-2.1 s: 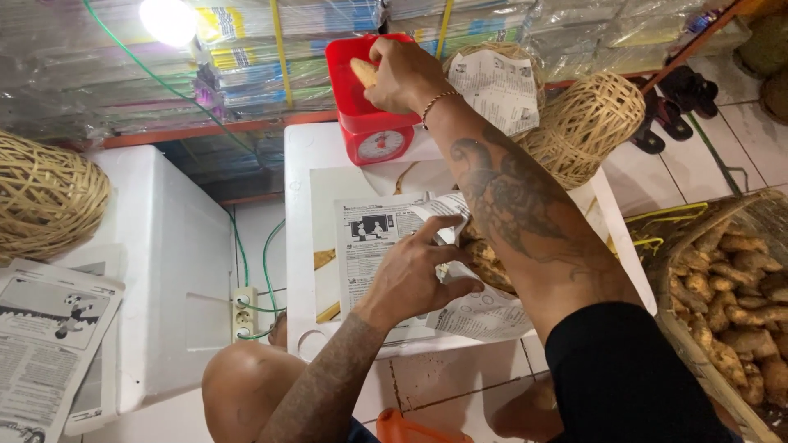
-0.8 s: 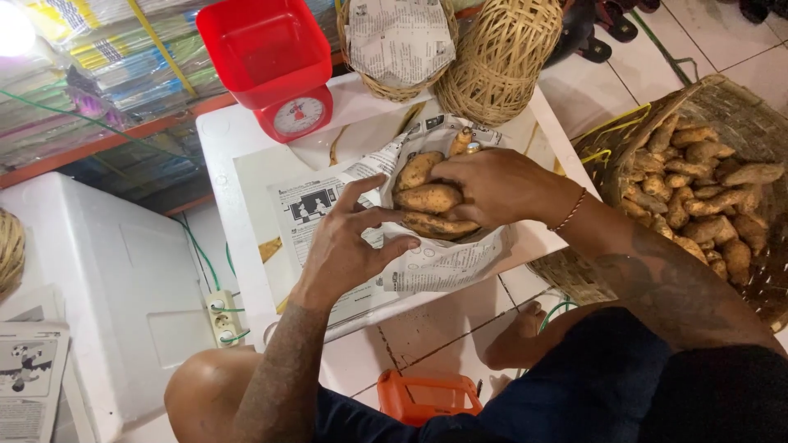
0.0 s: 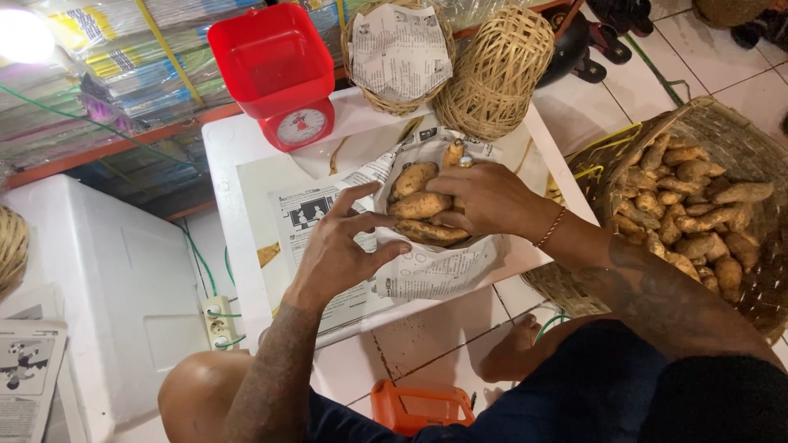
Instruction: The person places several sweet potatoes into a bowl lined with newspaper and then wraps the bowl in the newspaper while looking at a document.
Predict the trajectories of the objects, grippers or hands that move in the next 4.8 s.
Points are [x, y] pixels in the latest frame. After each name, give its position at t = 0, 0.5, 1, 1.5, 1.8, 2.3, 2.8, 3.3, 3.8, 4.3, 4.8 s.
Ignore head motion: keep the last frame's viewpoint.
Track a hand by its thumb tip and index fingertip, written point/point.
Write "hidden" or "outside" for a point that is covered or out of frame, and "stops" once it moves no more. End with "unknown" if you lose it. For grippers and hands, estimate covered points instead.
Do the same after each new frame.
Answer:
newspaper sheet with clock diagrams: [437, 261] [437, 261] [437, 261] [437, 261] [439, 261] [441, 264] [460, 255] [462, 240] [458, 254] [461, 207] [451, 202]
left hand: [408, 244]/[393, 223] [406, 230]/[398, 221] [373, 220]/[397, 215] [401, 232]/[373, 197] [410, 251]/[385, 224] [420, 272]/[412, 274] [407, 262]/[398, 248] [400, 260]/[408, 246] [433, 250]/[434, 237] [419, 241]/[411, 234] [373, 210]/[384, 242]
right hand: [434, 220]/[428, 190] [489, 166]/[501, 148] [505, 202]/[495, 178] [517, 221]/[504, 202] [504, 219]/[499, 213] [515, 252]/[493, 223] [568, 218]/[546, 200] [584, 227]/[552, 187] [533, 214]/[544, 162] [554, 218]/[549, 194] [569, 172]/[550, 179]

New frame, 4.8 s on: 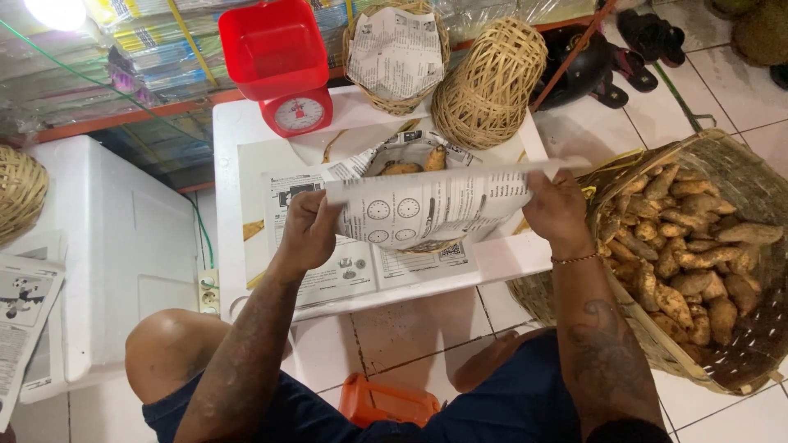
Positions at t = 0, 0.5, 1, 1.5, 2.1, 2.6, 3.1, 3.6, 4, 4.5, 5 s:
newspaper sheet with clock diagrams: [428, 206] [440, 193] [424, 205] [421, 216] [409, 217] [424, 227] [423, 213] [400, 206] [395, 216] [401, 220] [416, 227]
left hand: [335, 197]/[344, 229] [374, 233]/[375, 230] [370, 227]/[335, 258] [366, 227]/[336, 252] [369, 232]/[340, 259] [372, 224]/[344, 238] [366, 215]/[348, 245] [351, 200]/[333, 229] [328, 193]/[348, 208] [349, 180]/[362, 163] [337, 169]/[345, 206]
right hand: [522, 182]/[506, 188] [608, 117]/[560, 125] [457, 184]/[446, 194] [459, 185]/[432, 181] [377, 190]/[368, 204] [423, 210]/[421, 215] [438, 199]/[452, 210] [440, 230]/[436, 200] [416, 191]/[402, 197] [423, 185]/[420, 196] [426, 180]/[417, 194]

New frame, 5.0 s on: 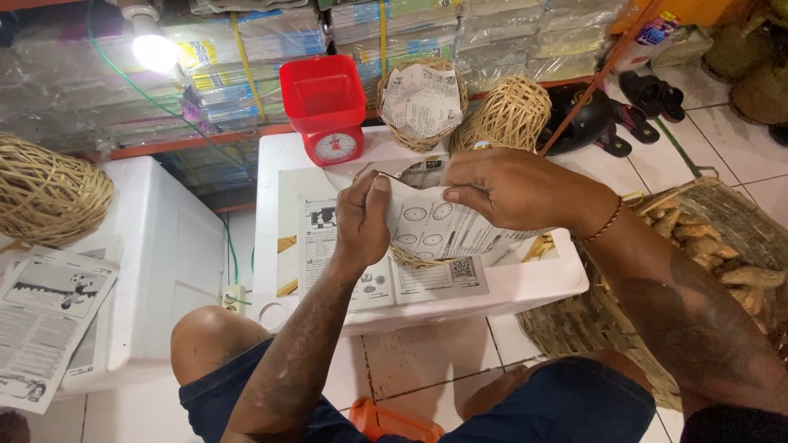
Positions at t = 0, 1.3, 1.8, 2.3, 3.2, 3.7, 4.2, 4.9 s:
newspaper sheet with clock diagrams: [441, 221] [448, 228] [447, 229] [452, 227] [456, 230] [451, 224] stops
left hand: [381, 176]/[383, 207] [426, 213]/[415, 181] [419, 202]/[425, 189] [414, 200]/[421, 206] [432, 201]/[436, 195] [426, 224]/[424, 227] [428, 243]/[416, 208] [417, 225]/[417, 224]
right hand: [449, 188]/[441, 201] [430, 203]/[436, 192] [434, 201]/[433, 199] [452, 199]/[442, 176] [442, 198]/[438, 198] [443, 192]/[436, 195] [441, 188]/[440, 191] [429, 193]/[417, 182]

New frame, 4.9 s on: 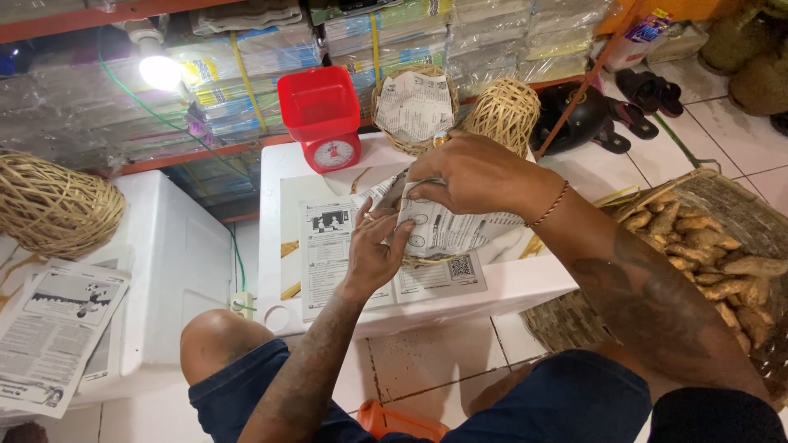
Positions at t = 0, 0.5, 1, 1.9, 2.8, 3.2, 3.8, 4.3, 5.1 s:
newspaper sheet with clock diagrams: [438, 221] [443, 226] [439, 218] [461, 203] [464, 227] [461, 228] [461, 229] [455, 225] [469, 227]
left hand: [409, 223]/[409, 222] [411, 229]/[407, 238] [408, 212]/[397, 234] [432, 176]/[428, 175] [547, 195]/[550, 190] [530, 192]/[534, 186] [535, 187]/[538, 182] [512, 187]/[518, 179] [521, 185]/[516, 185]
right hand: [415, 190]/[404, 181] [411, 193]/[401, 183] [405, 166]/[405, 168] [492, 217]/[501, 196] [518, 185]/[515, 168] [530, 187]/[521, 189] [497, 209]/[498, 222] [503, 209]/[486, 212] [525, 200]/[505, 201]

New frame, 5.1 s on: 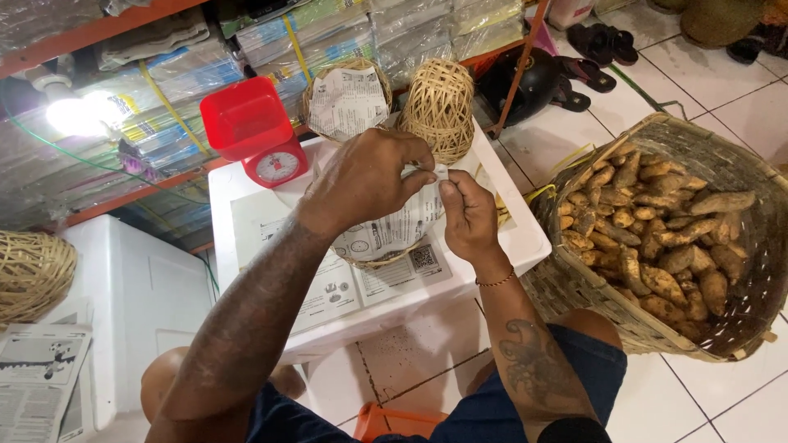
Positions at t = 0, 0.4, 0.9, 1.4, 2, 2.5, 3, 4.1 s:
newspaper sheet with clock diagrams: [394, 225] [393, 225] [396, 227] [393, 229] [391, 230] [389, 231] [389, 228] [367, 201]
left hand: [428, 175]/[425, 176] [424, 175]/[428, 159] [431, 171]/[436, 181] [429, 169]/[428, 181] [428, 171]/[415, 181] [428, 178]/[411, 184] [423, 172]/[407, 178] [345, 237]/[318, 212]
right hand: [451, 185]/[434, 190] [452, 182]/[435, 193] [449, 183]/[438, 191] [429, 211]/[434, 203] [426, 219]/[423, 212] [424, 223]/[426, 219] [424, 233]/[429, 229] [412, 223]/[401, 199]

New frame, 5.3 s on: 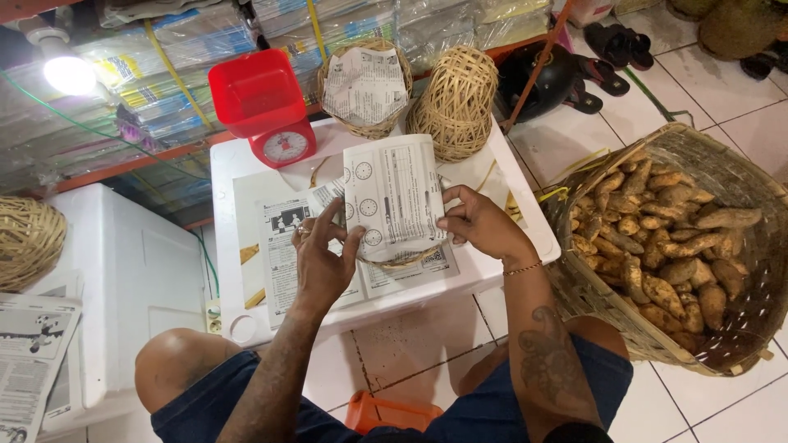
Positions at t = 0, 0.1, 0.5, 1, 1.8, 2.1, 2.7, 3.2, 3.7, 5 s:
left hand: [363, 230]/[339, 201] [362, 231]/[341, 204] [358, 245]/[337, 215] [368, 237]/[361, 195] [339, 181]/[318, 153] [346, 172]/[337, 153] [339, 171]/[337, 157] [338, 168]/[328, 143] [418, 133]/[401, 134] [431, 132]/[421, 113]
right hand: [441, 224]/[440, 205] [442, 226]/[440, 205] [441, 242]/[435, 208] [450, 234]/[441, 208] [424, 180]/[419, 181] [428, 159]/[421, 152] [428, 165]/[417, 159] [415, 184]/[429, 158] [424, 185]/[431, 151] [427, 167]/[413, 165]

